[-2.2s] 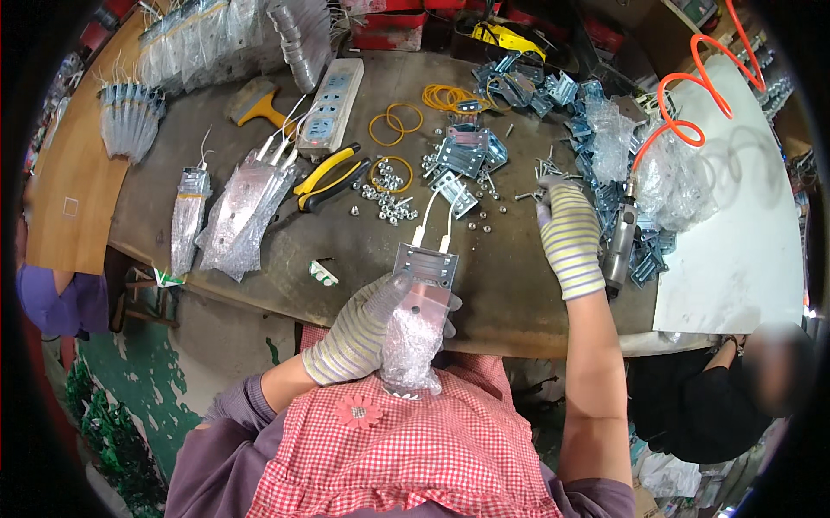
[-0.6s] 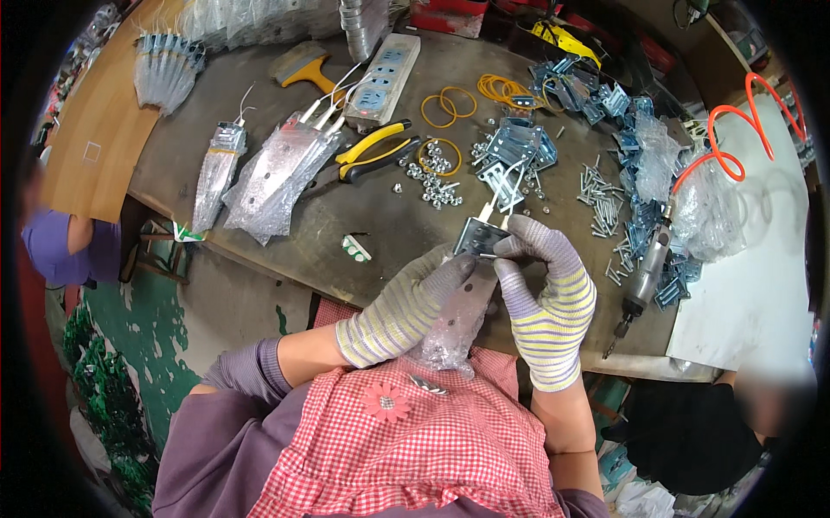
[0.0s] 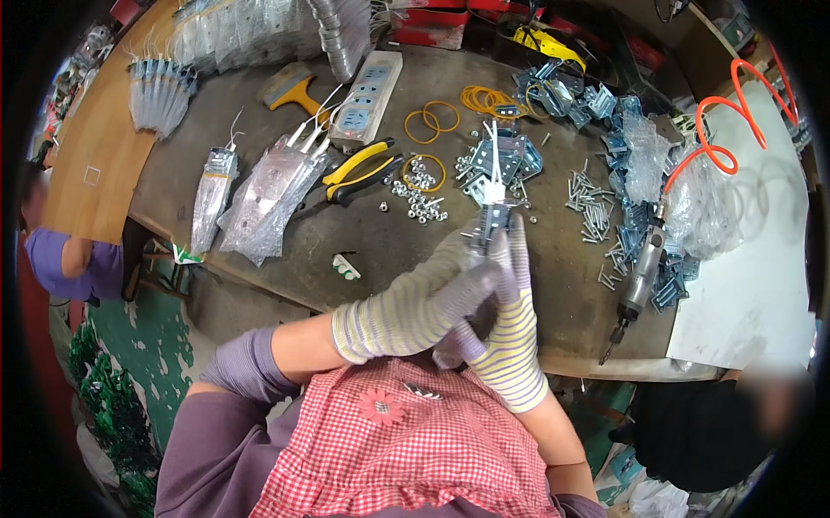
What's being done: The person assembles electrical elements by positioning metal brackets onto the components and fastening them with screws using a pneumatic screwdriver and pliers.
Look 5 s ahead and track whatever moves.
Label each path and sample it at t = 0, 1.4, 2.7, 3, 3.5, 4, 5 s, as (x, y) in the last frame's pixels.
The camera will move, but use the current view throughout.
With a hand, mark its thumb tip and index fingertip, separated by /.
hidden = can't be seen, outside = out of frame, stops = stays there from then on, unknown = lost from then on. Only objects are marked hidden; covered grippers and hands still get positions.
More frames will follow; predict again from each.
bubble-wrapped heating element with white wires: (485, 265) (463, 322) (428, 322) stops
pneumatic screwdriver with orange hose: (642, 277) (642, 277) (642, 277) (648, 263) (553, 287) (546, 282) (540, 279)
left hand: (482, 279)/(497, 252) (403, 220)/(408, 210) (418, 302)/(443, 268) (419, 294)/(443, 266) (416, 294)/(438, 268) (416, 296)/(438, 269) (386, 229)/(385, 221)
right hand: (457, 314)/(499, 233) (471, 350)/(478, 249) (582, 282)/(623, 244) (638, 282)/(679, 252) (604, 279)/(592, 254) (588, 276)/(585, 256) (586, 271)/(583, 252)

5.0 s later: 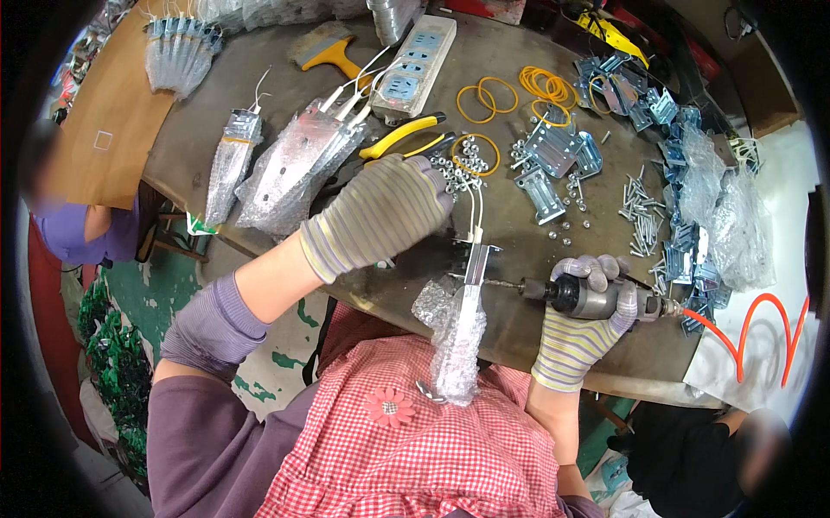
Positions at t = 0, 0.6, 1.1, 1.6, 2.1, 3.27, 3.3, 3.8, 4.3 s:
pneumatic screwdriver with orange hose: (593, 298) (590, 295) (590, 295) (591, 295) (591, 297) (593, 294) (592, 293) (583, 293) (578, 287)
left hand: (424, 213)/(423, 204) (442, 282)/(444, 266) (444, 283)/(444, 267) (444, 283)/(444, 265) (457, 285)/(456, 265) (435, 247)/(438, 226) (429, 222)/(438, 201) (447, 201)/(446, 192) (428, 275)/(428, 260)
right hand: (632, 289)/(631, 267) (632, 289)/(630, 267) (628, 287)/(628, 264) (628, 286)/(628, 267) (630, 288)/(630, 241) (621, 286)/(615, 255) (621, 286)/(614, 254) (623, 282)/(618, 253) (623, 284)/(621, 257)

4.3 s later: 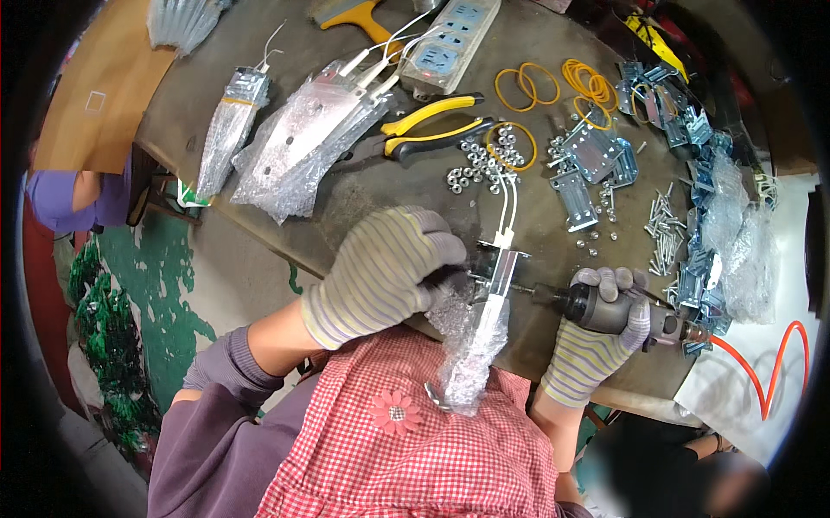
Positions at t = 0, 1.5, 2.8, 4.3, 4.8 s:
bubble-wrapped heating element with white wires: (482, 330) (482, 330) (535, 264) (408, 169) (456, 303)
pneumatic screwdriver with orange hose: (612, 313) (610, 307) (700, 302) (687, 325) (687, 325)
left hand: (447, 273)/(449, 256) (445, 275)/(439, 254) (510, 299)/(516, 247) (366, 203)/(443, 218) (362, 227)/(443, 196)
right hand: (645, 307)/(645, 278) (640, 301)/(637, 251) (686, 305)/(730, 311) (575, 310)/(542, 242) (530, 255)/(505, 247)

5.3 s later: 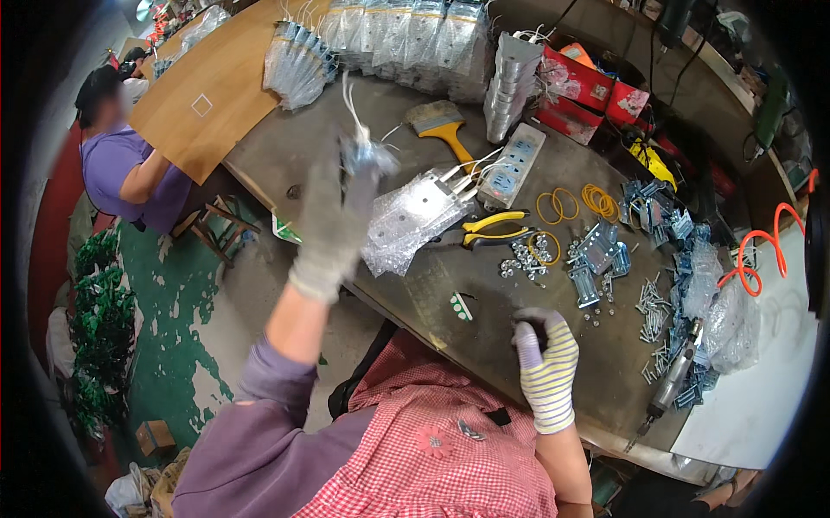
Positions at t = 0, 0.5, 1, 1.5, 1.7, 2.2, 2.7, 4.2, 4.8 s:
bubble-wrapped heating element with white wires: (415, 218) (415, 218) (492, 295) (520, 328) (527, 323) (535, 343) (544, 360) stops
blue-silver metal bracket: hidden hidden hidden hidden hidden (587, 351) (564, 319) (553, 318) (556, 315)
left hand: (386, 175)/(370, 143) (399, 181)/(373, 137) (490, 321)/(477, 260) (534, 335)/(541, 307) (535, 319)/(542, 301) (545, 328)/(552, 320) (554, 351)/(556, 351) (540, 325)/(546, 343) (545, 325)/(550, 335)
right hand: (519, 326)/(519, 318) (509, 331)/(509, 323) (497, 343)/(516, 299) (611, 283)/(616, 262) (659, 239)/(673, 219) (594, 368)/(605, 359) (577, 321)/(587, 308) (587, 344)/(605, 309) (583, 336)/(597, 323)

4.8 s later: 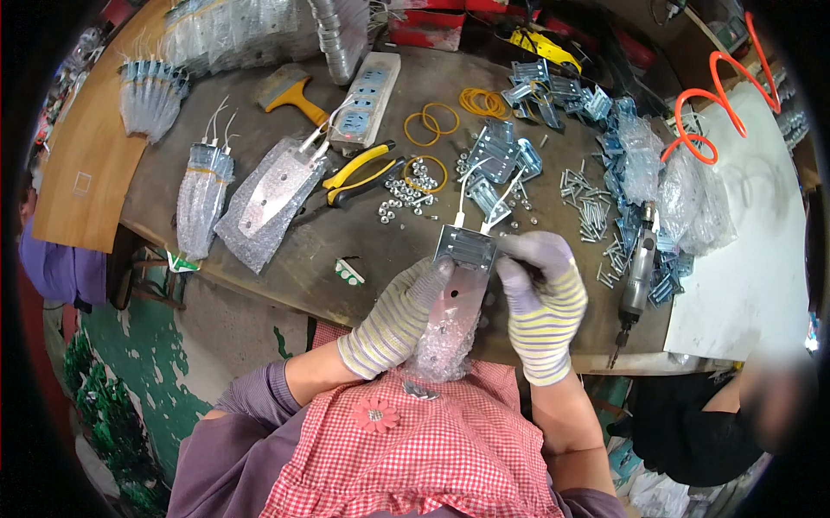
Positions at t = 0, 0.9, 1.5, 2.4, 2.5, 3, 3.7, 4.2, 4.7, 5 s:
bubble-wrapped heating element with white wires: (453, 303) (537, 280) (540, 276) (488, 325) (477, 325) (450, 335) (432, 329) (430, 325) stops
pneumatic screwdriver with orange hose: (638, 275) (638, 275) (638, 275) (638, 275) (638, 275) (638, 275) (638, 275) (642, 266) (565, 290) (551, 288)
blue-silver metal bracket: (464, 247) (566, 231) (571, 214) hidden hidden hidden (454, 259) (450, 257) stops
blue-silver metal bracket: hidden hidden (504, 87) (488, 266) (470, 270) (453, 262) (434, 257) (430, 256) stops
left hand: (448, 265)/(469, 270) (536, 141)/(528, 133) (500, 106)/(497, 94) (488, 255)/(519, 236) (460, 249)/(482, 213) (439, 247)/(437, 230) (424, 312)/(456, 273) (420, 303)/(450, 275) (422, 291)/(438, 270) (420, 289)/(438, 269)
right hand: (499, 265)/(510, 246) (526, 292)/(567, 231) (526, 291)/(573, 231) (499, 328)/(493, 237) (490, 333)/(482, 240) (456, 354)/(465, 253) (434, 346)/(472, 268) (631, 294)/(665, 260) (599, 279)/(594, 258) (587, 276)/(585, 257)

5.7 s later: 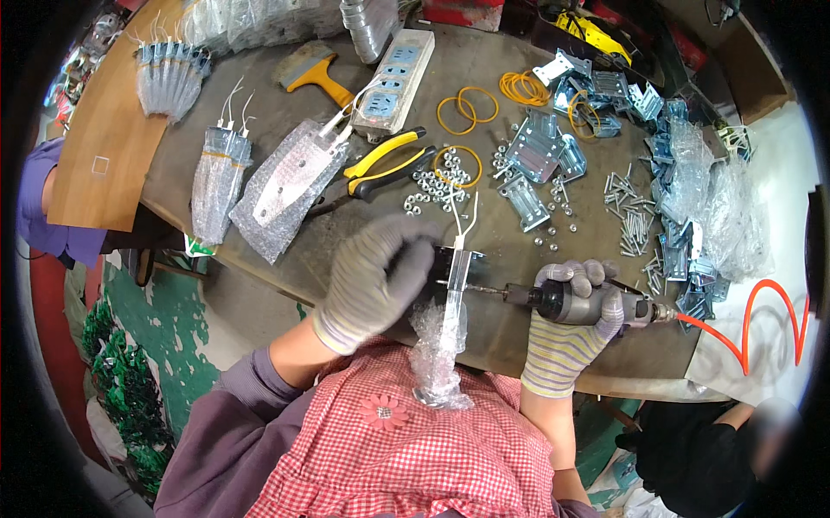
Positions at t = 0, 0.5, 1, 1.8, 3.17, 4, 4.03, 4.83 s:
yellow and black pliers: (379, 164) (379, 164) (379, 164) (379, 164) (379, 164) (284, 192) (294, 196) (416, 261)
left hand: (427, 248)/(431, 230) (411, 220)/(412, 214) (429, 293)/(428, 277) (430, 293)/(429, 277) (434, 301)/(441, 277) (341, 220)/(346, 168) (336, 245)/(350, 180) (503, 321)/(522, 180)
right hand: (617, 297)/(618, 274) (618, 294)/(618, 273) (619, 294)/(616, 271) (617, 292)/(616, 264) (618, 292)/(615, 239) stops

